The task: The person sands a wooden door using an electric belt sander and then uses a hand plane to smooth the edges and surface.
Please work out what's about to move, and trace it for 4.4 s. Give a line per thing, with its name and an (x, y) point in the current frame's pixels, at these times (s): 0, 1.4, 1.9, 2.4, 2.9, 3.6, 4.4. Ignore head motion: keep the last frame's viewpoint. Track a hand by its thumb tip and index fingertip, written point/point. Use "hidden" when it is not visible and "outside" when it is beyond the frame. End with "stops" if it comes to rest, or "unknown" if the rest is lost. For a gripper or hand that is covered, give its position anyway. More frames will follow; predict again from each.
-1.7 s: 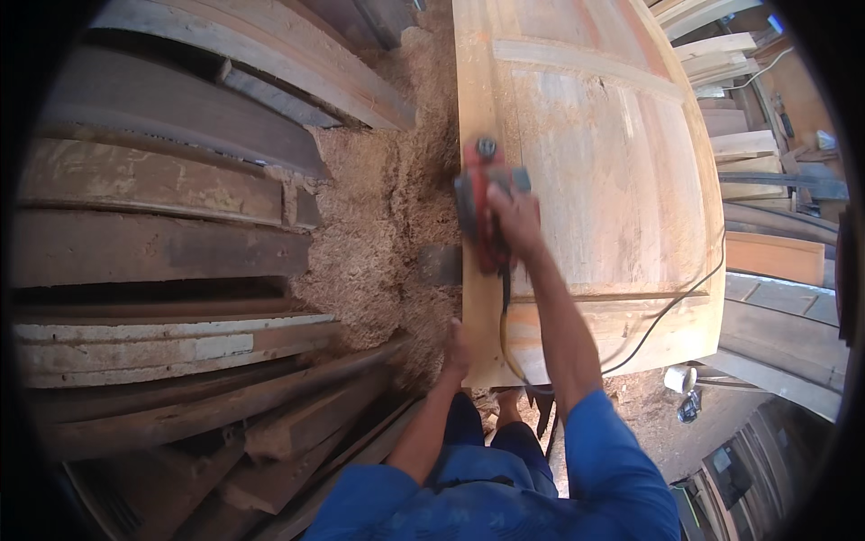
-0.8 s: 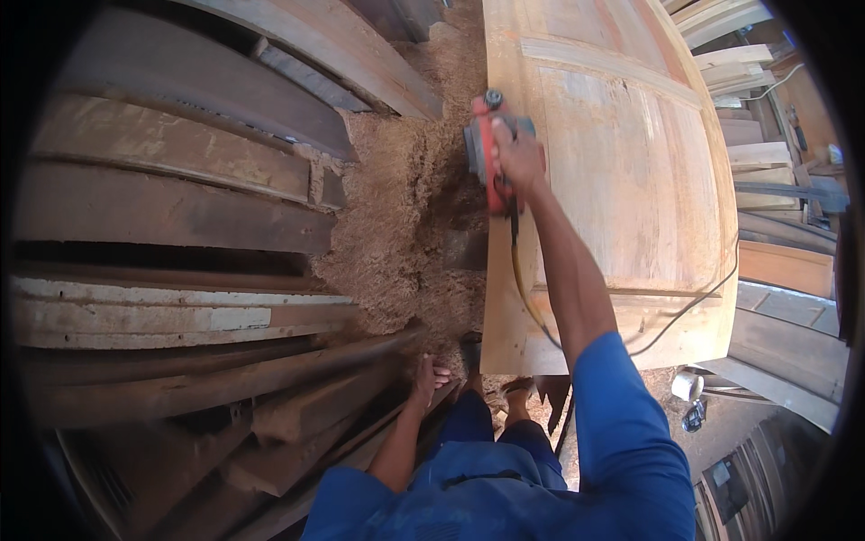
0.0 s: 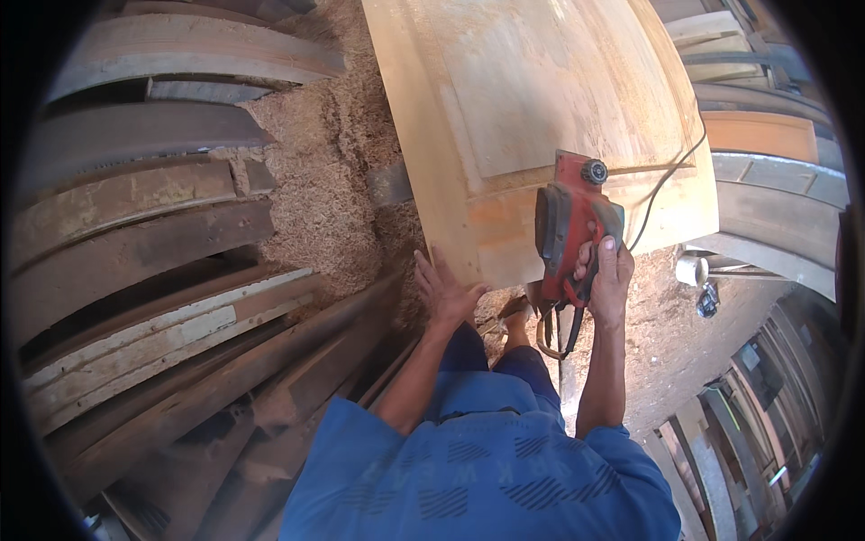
red and grey corded electric planer: (573, 227) (684, 342) (681, 383) (653, 366) (653, 344) (681, 367) (716, 294)
left hand: (486, 290)/(431, 246) (512, 278)/(516, 238) (522, 270)/(523, 229) (519, 275)/(523, 237) (517, 270)/(519, 236) (669, 249)/(643, 229) (688, 177)/(682, 146)
right hand: (608, 234)/(591, 231) (700, 361)/(698, 345) (693, 386)/(685, 387) (672, 359)/(666, 361) (668, 333)/(663, 338) (684, 361)/(682, 362) (722, 293)/(718, 298)

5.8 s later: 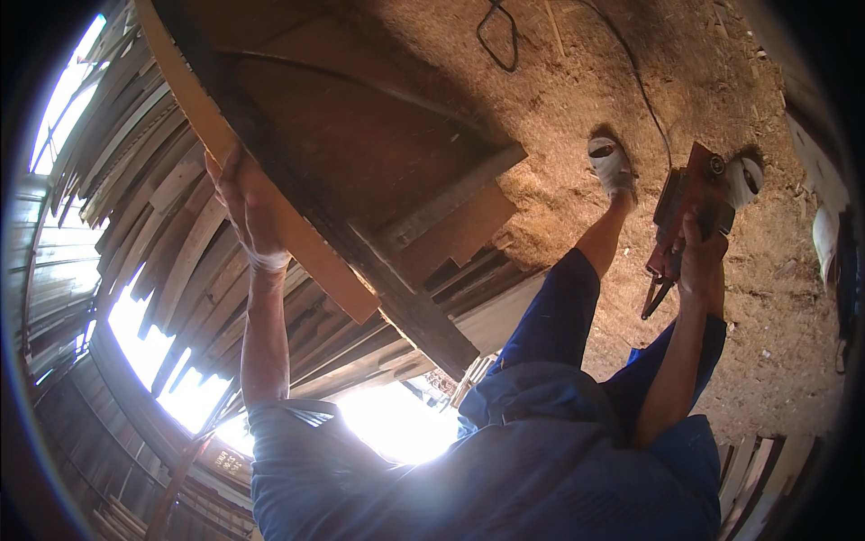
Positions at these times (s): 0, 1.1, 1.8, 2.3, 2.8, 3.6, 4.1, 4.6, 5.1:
red and grey corded electric planer: (693, 211) (725, 307) hidden hidden hidden hidden hidden hidden hidden
left hand: (260, 195)/(249, 145) (307, 156)/(253, 118) (326, 129)/(276, 113) (299, 130)/(273, 122) (303, 129)/(281, 123) outside unknown
right hand: (686, 212)/(688, 214) (680, 316)/(733, 237) unknown

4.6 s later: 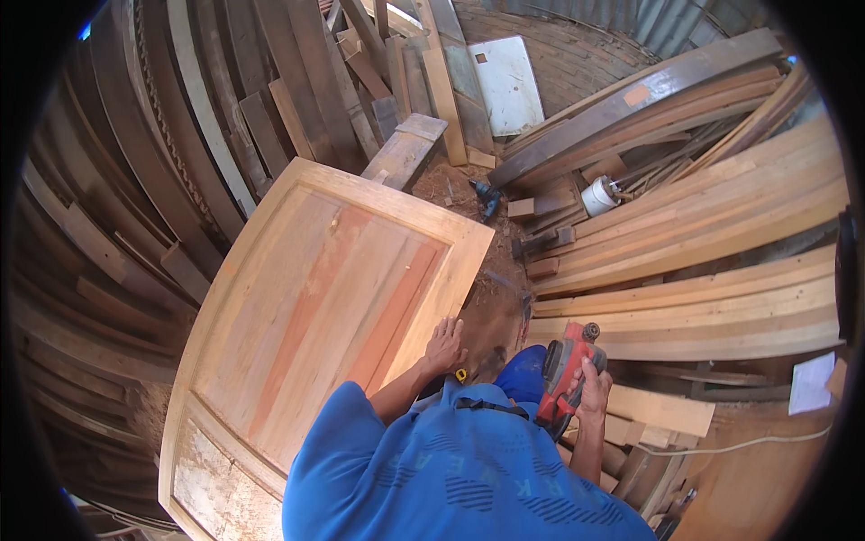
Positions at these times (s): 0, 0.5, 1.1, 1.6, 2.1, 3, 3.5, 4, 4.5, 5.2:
red and grey corded electric planer: (569, 373) (584, 257) (541, 167) (508, 119) (479, 107) (370, 75) (353, 67) (357, 84) (320, 104) (308, 131)
left hand: (464, 351)/(457, 321) (474, 275)/(457, 254) (442, 220)/(407, 224) (422, 231)/(390, 224) (444, 248)/(411, 238) (458, 133)/(456, 137) (426, 203)/(412, 212) (429, 213)/(405, 231) (445, 214)/(427, 226) (315, 172)/(298, 183)
right hand: (588, 358)/(582, 367) (591, 244)/(590, 251) (544, 159)/(545, 165) (510, 113)/(514, 120) (474, 98)/(478, 103) (372, 68)/(369, 73) (356, 56)/(353, 62) (355, 74)/(357, 77) (316, 97)/(319, 97) (306, 123)/(314, 125)

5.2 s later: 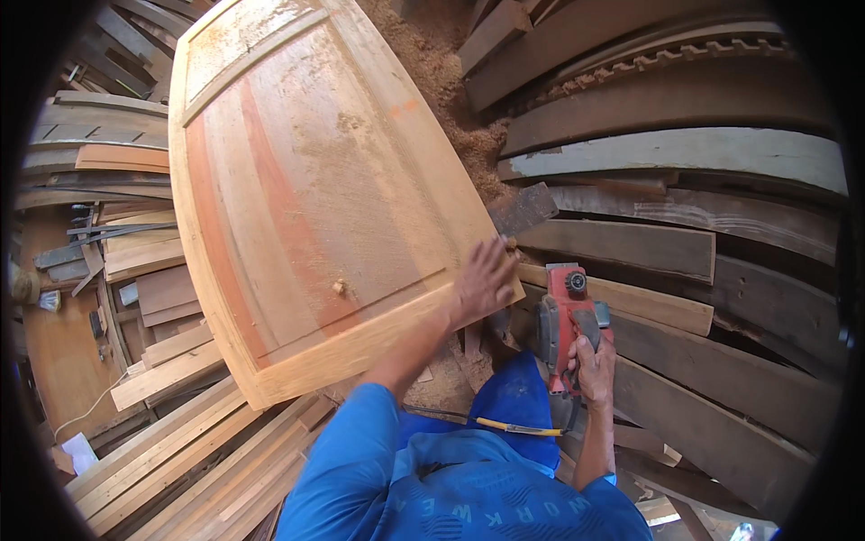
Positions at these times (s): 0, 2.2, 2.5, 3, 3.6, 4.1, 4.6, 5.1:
red and grey corded electric planer: (569, 325) (454, 224) (442, 205) (415, 155) (399, 103) (500, 248) (521, 313) (483, 233)
left hand: (511, 288)/(515, 252) (376, 222)/(353, 199) (377, 224)/(355, 200) (380, 225)/(356, 200) (378, 228)/(353, 204) (372, 221)/(349, 198) stops
right hand: (581, 333)/(575, 340) (454, 231)/(462, 231) (442, 208)/(451, 209) (410, 143)/(421, 153) (392, 79)/(407, 106) (513, 257)/(513, 266) (525, 348)/(533, 341) (484, 248)/(491, 253)

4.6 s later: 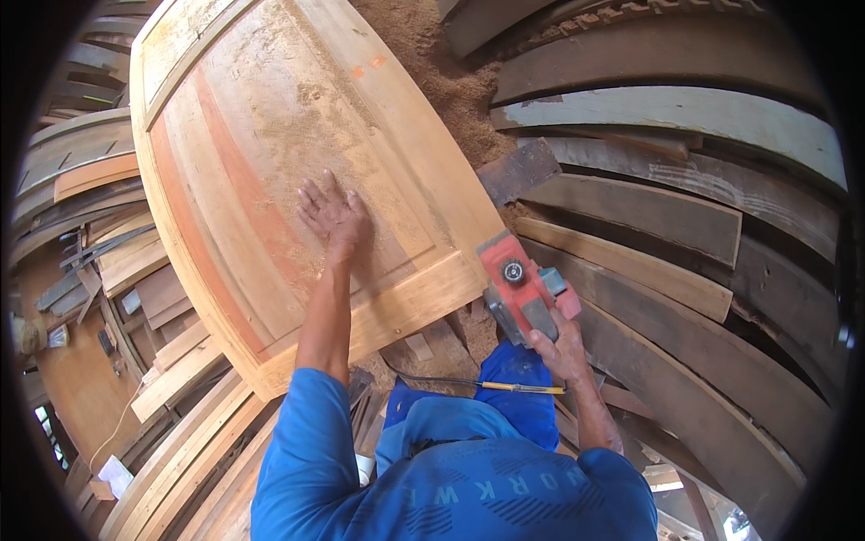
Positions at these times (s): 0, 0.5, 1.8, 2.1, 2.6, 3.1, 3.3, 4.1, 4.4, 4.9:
red and grey corded electric planer: (524, 291) (477, 206) (381, 52) (505, 165) (545, 278) (526, 278) (519, 281) stops
left hand: (351, 195)/(323, 172) (355, 198)/(327, 174) (367, 206)/(335, 183) (366, 203)/(334, 180) (361, 200)/(329, 178) (448, 304)/(429, 269) (424, 315)/(400, 284) (371, 328)/(337, 311) (311, 350)/(282, 359) (308, 320)/(282, 323)
right hand: (529, 333)/(539, 319) (479, 227)/(488, 226) (389, 20)/(392, 43) (533, 154)/(524, 164) (576, 272)/(561, 272) (549, 268)/(537, 271) (530, 268)/(524, 265) (526, 242)/(518, 252) (529, 236)/(518, 244) (531, 229)/(521, 240)

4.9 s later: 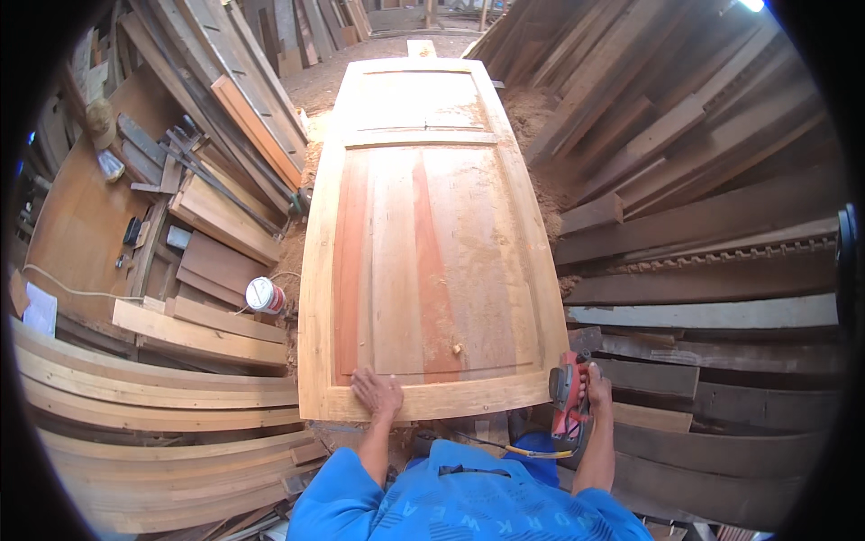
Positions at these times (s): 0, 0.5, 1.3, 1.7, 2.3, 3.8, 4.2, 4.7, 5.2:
red and grey corded electric planer: (570, 394) (572, 292) (520, 173) (506, 153) (525, 173) (566, 255) (567, 336) (502, 344) (502, 342)
left hand: (393, 378)/(362, 369) (456, 278)/(434, 259) (463, 256)/(438, 240) (464, 258)/(439, 242) (466, 259)/(441, 242) (458, 251)/(434, 236) (455, 280)/(445, 257) (332, 409)/(288, 396) (344, 417)/(306, 392)
right hand: (591, 363)/(579, 373) (587, 278)/(576, 289) (522, 163)/(516, 171) (508, 139)/(505, 149) (530, 165)/(527, 175) (582, 255)/(574, 268) (574, 329)/(567, 339) (518, 314)/(507, 322) (513, 300)/(502, 312)

